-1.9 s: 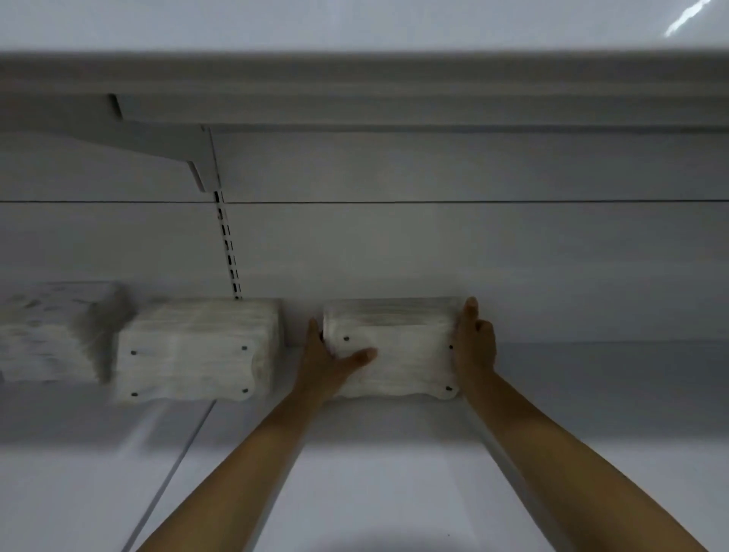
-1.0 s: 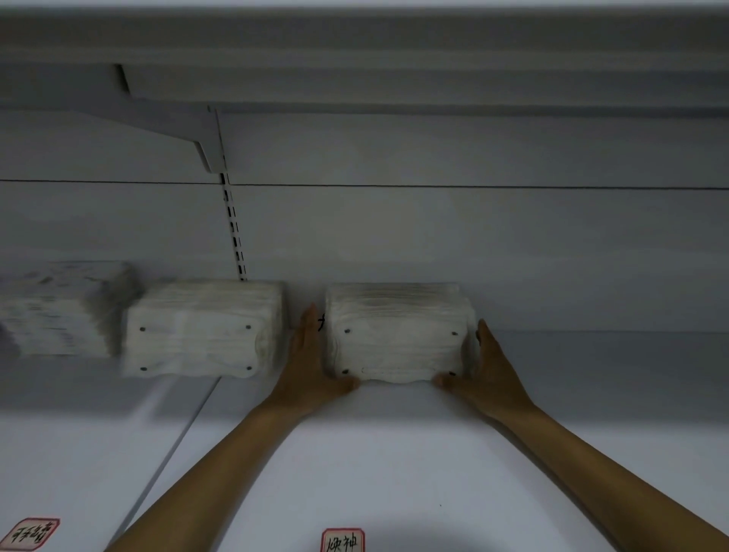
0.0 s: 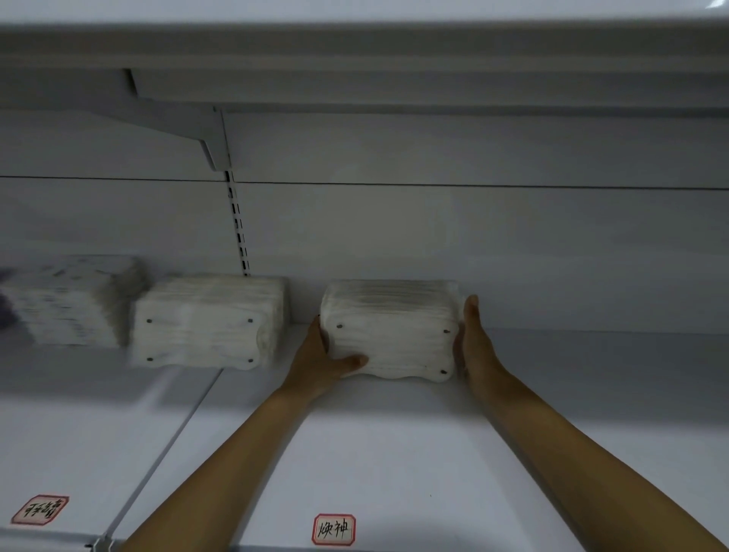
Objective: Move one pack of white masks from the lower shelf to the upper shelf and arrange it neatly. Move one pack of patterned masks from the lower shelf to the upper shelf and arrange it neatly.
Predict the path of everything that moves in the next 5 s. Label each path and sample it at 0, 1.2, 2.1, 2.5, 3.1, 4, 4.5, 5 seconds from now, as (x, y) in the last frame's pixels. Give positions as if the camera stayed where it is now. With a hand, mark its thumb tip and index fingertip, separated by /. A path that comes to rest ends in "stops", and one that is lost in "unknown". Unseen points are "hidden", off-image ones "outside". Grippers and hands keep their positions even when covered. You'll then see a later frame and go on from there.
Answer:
stack of white masks: (391, 330) (395, 322) (397, 314) stops
stack of patterned masks: (75, 300) (75, 300) (75, 300) (75, 300) (78, 304) (49, 318) (57, 309) (59, 323)
left hand: (372, 361)/(336, 316) (369, 377)/(357, 326) (26, 400)/(22, 352) outside/(14, 309) (100, 331)/(117, 279) (22, 320)/(2, 289) (9, 353)/(38, 311) outside/(33, 328)
right hand: (469, 295)/(445, 310) (402, 399)/(410, 348) (96, 389)/(109, 337) (15, 358)/(44, 319) (102, 313)/(103, 320) (31, 306)/(81, 287) (50, 296)/(102, 290) (42, 318)/(103, 311)

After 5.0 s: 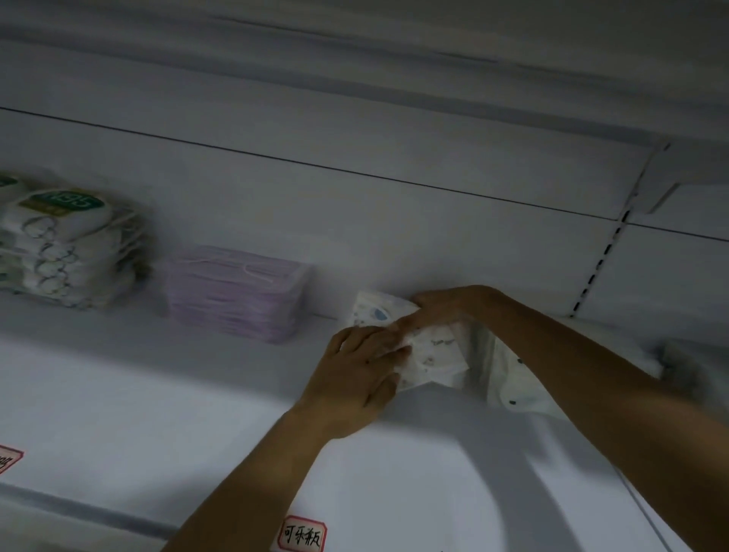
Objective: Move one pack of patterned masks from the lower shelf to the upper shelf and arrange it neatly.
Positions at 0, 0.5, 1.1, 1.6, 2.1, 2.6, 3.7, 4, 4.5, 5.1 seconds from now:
stack of patterned masks: (412, 344) (404, 365) (398, 363) (399, 361) (398, 361) (398, 362) (397, 363) (393, 376) (405, 370) (401, 370)
left hand: (392, 372)/(406, 349) (382, 362)/(312, 302) (379, 355)/(351, 329) (379, 352)/(349, 329) (378, 351)/(349, 327) (377, 352)/(349, 328) (375, 364)/(348, 313) (380, 370)/(328, 284) (387, 399)/(414, 337) (409, 403)/(411, 335)
right hand: (386, 334)/(398, 326) (382, 354)/(385, 343) (377, 347)/(381, 343) (378, 344)/(385, 343) (378, 343)/(385, 345) (377, 342)/(387, 343) (375, 350)/(385, 306) (406, 399)/(429, 333) (481, 356)/(464, 363) (449, 304)/(440, 341)

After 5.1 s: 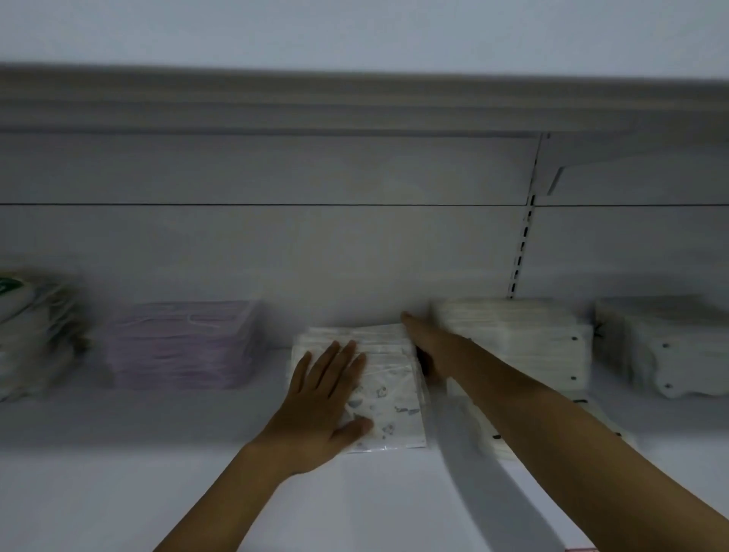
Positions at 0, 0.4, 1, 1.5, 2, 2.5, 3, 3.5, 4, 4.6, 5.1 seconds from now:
stack of patterned masks: (362, 385) (360, 381) (350, 359) (359, 368) (359, 371) (359, 365) (359, 364) (355, 360) (349, 358) (358, 365) (354, 364)
left hand: (371, 416)/(362, 350) (368, 412)/(358, 348) (360, 395)/(347, 337) (374, 411)/(358, 343) (375, 411)/(360, 343) (373, 400)/(356, 337) (374, 405)/(353, 340) (367, 397)/(353, 345) (345, 374)/(279, 329) (351, 390)/(271, 319) (348, 386)/(268, 318)
right hand: (398, 310)/(399, 347) (373, 318)/(375, 338) (364, 304)/(377, 307) (367, 314)/(354, 314) (321, 318)/(329, 322) (312, 315)/(327, 317) (337, 298)/(341, 309) (342, 281)/(353, 290) (364, 408)/(403, 350) (348, 308)/(359, 278) (382, 309)/(404, 285)

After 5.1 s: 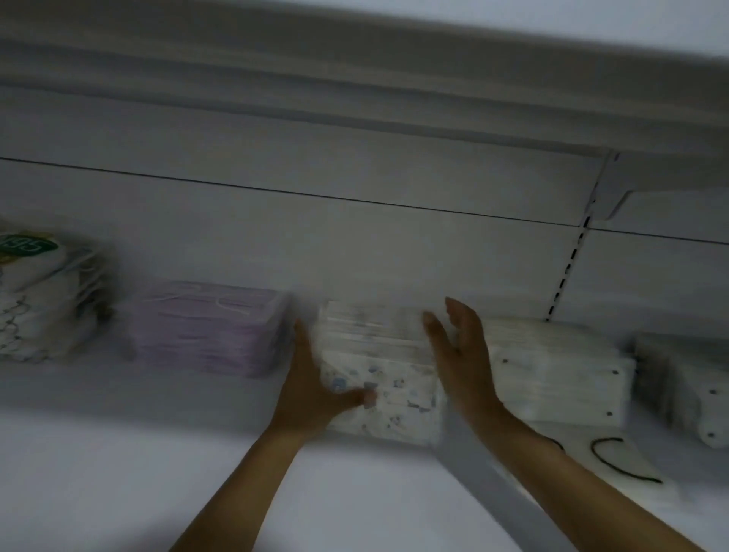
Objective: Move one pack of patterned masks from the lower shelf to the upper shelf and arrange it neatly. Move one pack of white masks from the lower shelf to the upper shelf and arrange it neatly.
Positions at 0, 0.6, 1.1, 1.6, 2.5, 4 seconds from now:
stack of patterned masks: (379, 372) (371, 372) (370, 371) (371, 368) (362, 378) (362, 378)
single white mask with black ear loops: (592, 461) (592, 461) (592, 461) (592, 461) (592, 461) (546, 418)
left hand: (380, 396)/(300, 314) (367, 393)/(335, 340) (367, 394)/(341, 339) (348, 352)/(298, 312) (511, 423)/(518, 375) (548, 442)/(536, 425)
right hand: (421, 320)/(443, 297) (432, 328)/(407, 338) (429, 324)/(441, 312) (381, 425)/(371, 442) (519, 446)/(504, 447) (649, 411)/(642, 413)

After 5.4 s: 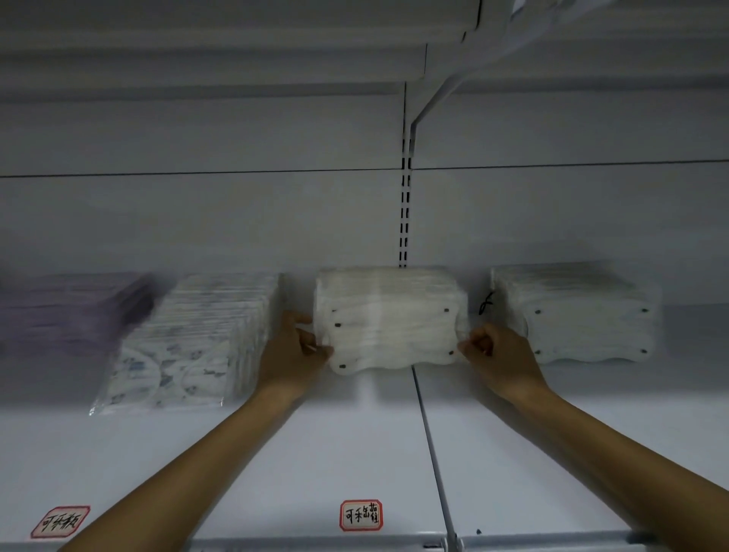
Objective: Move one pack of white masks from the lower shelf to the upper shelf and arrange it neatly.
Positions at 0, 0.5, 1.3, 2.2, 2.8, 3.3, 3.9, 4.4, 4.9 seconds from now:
stack of patterned masks: (194, 344) (194, 344) (194, 344) (194, 344) (194, 344) (201, 339) (221, 328) (226, 330) (228, 329)
left hand: (327, 348)/(311, 321) (342, 353)/(309, 315) (350, 360)/(329, 321) (370, 320)/(307, 297) (159, 324)/(120, 289) (149, 395)/(128, 350) (171, 380)/(168, 321) (179, 378)/(172, 312) (183, 361)/(184, 312)
right hand: (461, 342)/(469, 350) (449, 349)/(477, 313) (423, 353)/(447, 309) (464, 266)/(466, 268) (317, 326)/(325, 282) (216, 394)/(277, 320) (238, 373)/(291, 313) (205, 338)/(267, 313) (266, 294)/(243, 300)

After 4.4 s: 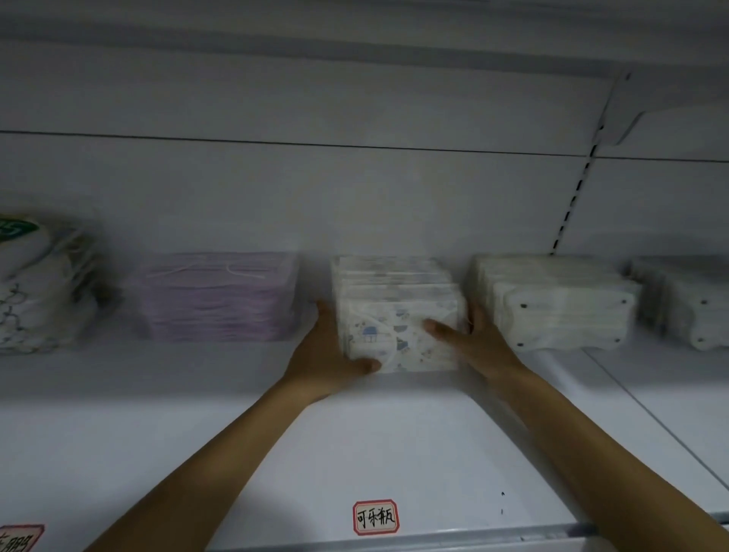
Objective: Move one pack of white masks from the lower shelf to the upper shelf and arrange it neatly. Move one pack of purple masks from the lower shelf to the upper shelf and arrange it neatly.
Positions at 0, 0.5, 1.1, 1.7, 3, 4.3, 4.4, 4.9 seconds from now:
left hand: (389, 365)/(331, 295) (388, 347)/(335, 295) (383, 354)/(358, 298) (388, 350)/(342, 284) (217, 372)/(175, 326) (152, 246)/(175, 281) (174, 254)/(181, 286) (177, 322)/(152, 273)
right hand: (416, 324)/(439, 298) (458, 279)/(426, 285) (353, 290)/(369, 245) (357, 310)/(365, 264) (316, 407)/(312, 349) (177, 331)/(213, 276) (182, 332)/(213, 280) (193, 353)/(205, 327)

